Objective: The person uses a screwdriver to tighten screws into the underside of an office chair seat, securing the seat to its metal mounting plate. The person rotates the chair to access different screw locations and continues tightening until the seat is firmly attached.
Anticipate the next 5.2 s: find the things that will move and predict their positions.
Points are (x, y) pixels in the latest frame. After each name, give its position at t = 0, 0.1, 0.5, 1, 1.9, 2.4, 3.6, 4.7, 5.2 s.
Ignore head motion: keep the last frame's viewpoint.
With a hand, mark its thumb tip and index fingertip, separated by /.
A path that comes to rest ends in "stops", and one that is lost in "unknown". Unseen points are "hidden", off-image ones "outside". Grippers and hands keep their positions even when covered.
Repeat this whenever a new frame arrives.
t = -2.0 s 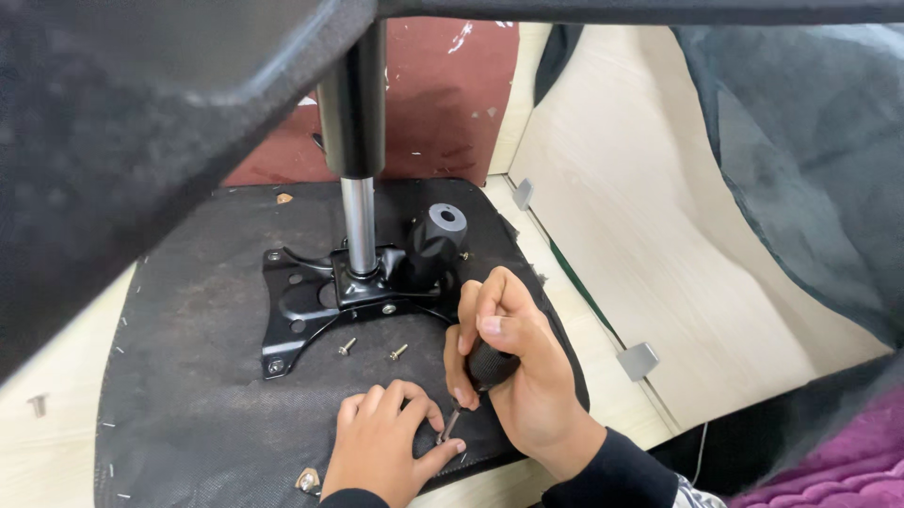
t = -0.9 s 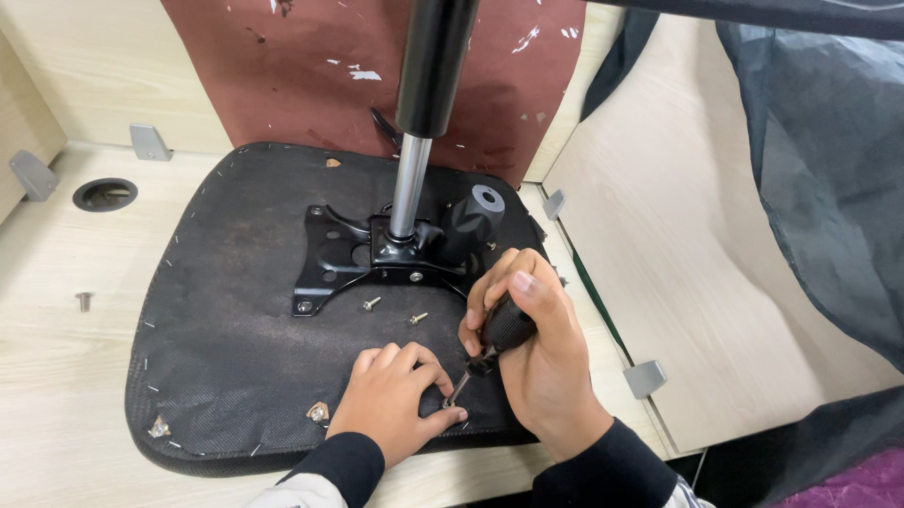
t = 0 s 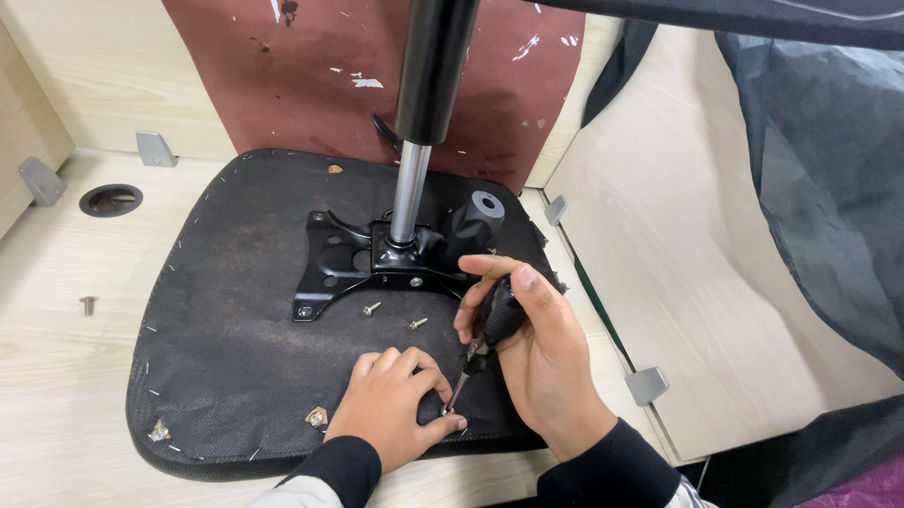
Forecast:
black-handled screwdriver: (486, 340) (483, 342) (492, 346) (494, 346) (493, 355) (494, 368) (508, 344) (499, 331) (507, 340)
right hand: (532, 267)/(471, 268) (529, 269)/(465, 263) (532, 280)/(478, 279) (532, 272)/(510, 290) (518, 269)/(505, 309) (518, 296)/(526, 312) (579, 261)/(523, 311) (557, 250)/(512, 280) (558, 266)/(532, 311)

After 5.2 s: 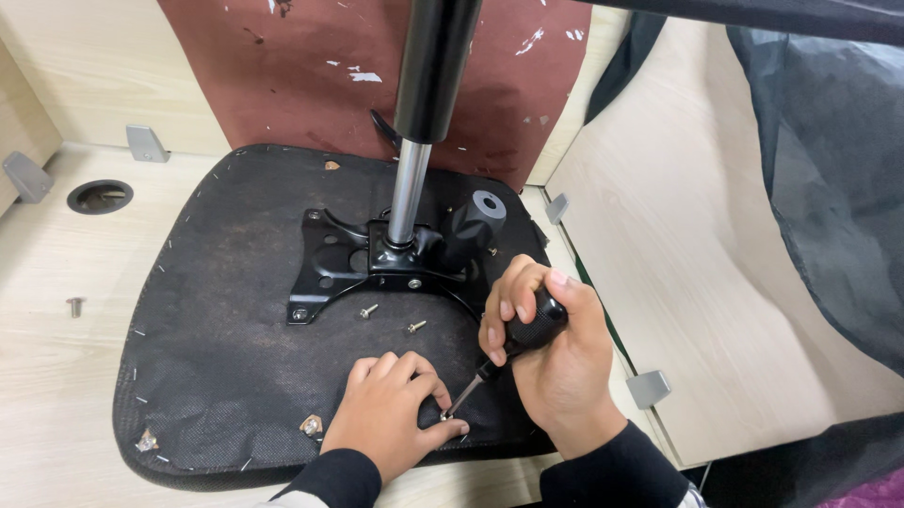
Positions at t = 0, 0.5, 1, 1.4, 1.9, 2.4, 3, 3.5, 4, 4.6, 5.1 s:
black-handled screwdriver: (508, 349) (486, 334) (490, 352) (486, 344) (491, 346) (501, 374) (501, 359) (504, 355) (504, 363) (502, 361) (508, 374)
right hand: (562, 272)/(534, 318) (538, 248)/(495, 292) (523, 269)/(503, 309) (524, 263)/(507, 293) (536, 260)/(504, 305) (540, 303)/(532, 351) (536, 281)/(517, 308) (547, 277)/(521, 317) (540, 287)/(523, 337) (539, 278)/(508, 318) (537, 278)/(545, 342)

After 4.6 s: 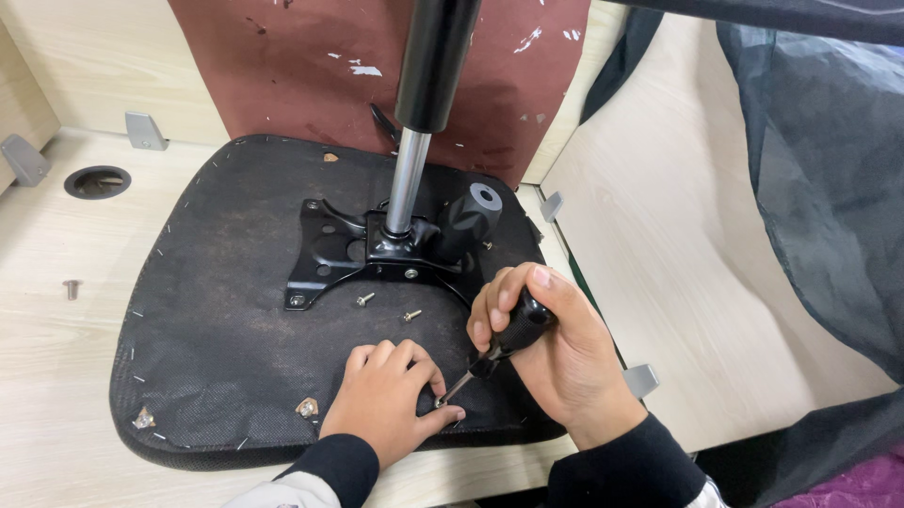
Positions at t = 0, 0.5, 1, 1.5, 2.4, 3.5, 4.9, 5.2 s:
black-handled screwdriver: (503, 344) (508, 356) (501, 345) (497, 332) (532, 335) (510, 334) (514, 345) (501, 338)
right hand: (541, 266)/(509, 303) (539, 266)/(545, 326) (526, 270)/(530, 293) (500, 273)/(517, 289) (557, 264)/(552, 292) (519, 263)/(524, 280) (514, 284)/(524, 295) (511, 282)/(485, 269)

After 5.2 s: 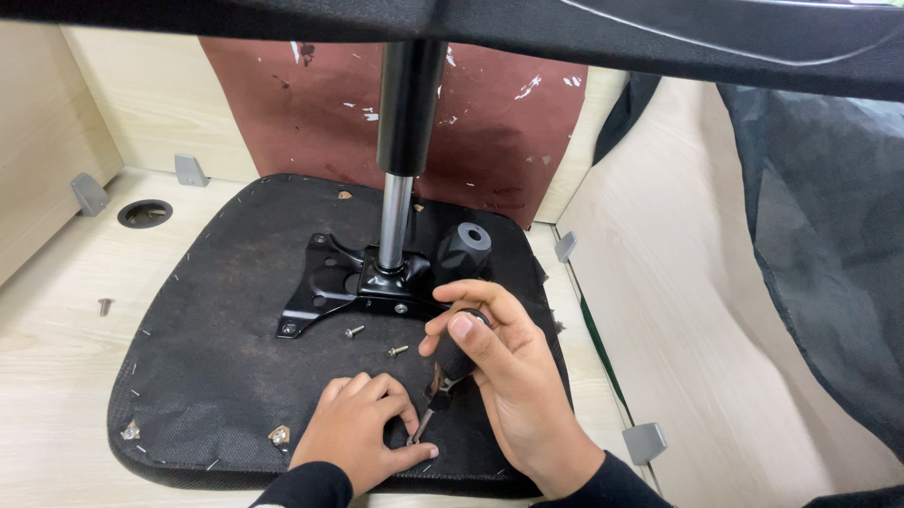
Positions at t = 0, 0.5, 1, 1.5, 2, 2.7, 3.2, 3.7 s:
left hand: (431, 454)/(407, 432) (438, 429)/(409, 425) (438, 424)/(404, 423) (446, 430)/(409, 423) (423, 458)/(422, 434) (426, 446)/(408, 432) (427, 447)/(400, 437) (421, 452)/(418, 430)
right hand: (460, 316)/(440, 302) (487, 294)/(466, 326) (489, 288)/(467, 299) (483, 294)/(455, 328) (488, 293)/(458, 336) (492, 282)/(446, 305) (480, 302)/(457, 331) (487, 293)/(458, 315)

